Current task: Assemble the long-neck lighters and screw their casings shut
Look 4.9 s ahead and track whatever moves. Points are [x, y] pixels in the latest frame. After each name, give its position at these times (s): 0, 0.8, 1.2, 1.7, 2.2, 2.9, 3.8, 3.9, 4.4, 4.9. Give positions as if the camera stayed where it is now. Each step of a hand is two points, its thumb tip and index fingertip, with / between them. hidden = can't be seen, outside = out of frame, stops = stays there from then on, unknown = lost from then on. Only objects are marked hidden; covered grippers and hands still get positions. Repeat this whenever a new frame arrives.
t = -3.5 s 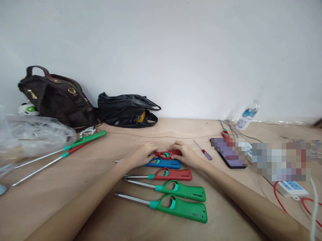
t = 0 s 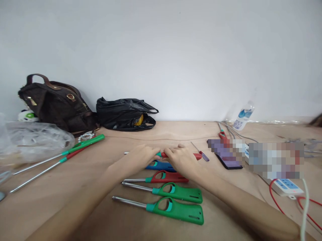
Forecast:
red lighter casing half: [166, 155] [166, 154] [168, 149] [175, 156] [175, 156] [173, 156] stops
red long-neck lighter: [162, 155] [163, 154] [164, 149] [172, 157] [172, 157] [170, 157] stops
small purple-handled screwdriver: [203, 155] [203, 155] [203, 155] [203, 155] [203, 155] [203, 155] [202, 154] [202, 153] [185, 131] [185, 138]
left hand: [158, 156]/[156, 158] [161, 154]/[160, 157] [158, 150]/[164, 146] [169, 159]/[174, 157] [168, 159]/[174, 157] [167, 159]/[173, 157] stops
right hand: [167, 156]/[167, 156] [166, 156]/[168, 156] [177, 154]/[178, 153] [201, 154]/[199, 157] [213, 172]/[209, 178] [179, 152]/[181, 158] [194, 152]/[200, 151] [200, 157]/[205, 157] [185, 130]/[185, 130] [184, 132]/[184, 133]

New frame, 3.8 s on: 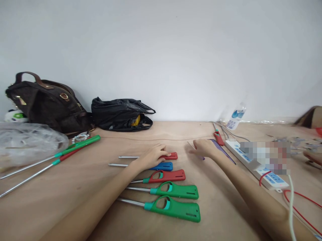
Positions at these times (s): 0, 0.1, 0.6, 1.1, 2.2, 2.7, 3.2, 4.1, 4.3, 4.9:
small purple-handled screwdriver: [198, 153] [198, 152] [182, 131] [182, 138] [176, 138] [178, 141] stops
right hand: [190, 151]/[196, 151] [196, 157]/[201, 156] [181, 130]/[182, 130] [180, 132]/[181, 133] [173, 138]/[173, 137] [175, 137]/[175, 137] [173, 142]/[177, 140] [174, 143]/[172, 139] stops

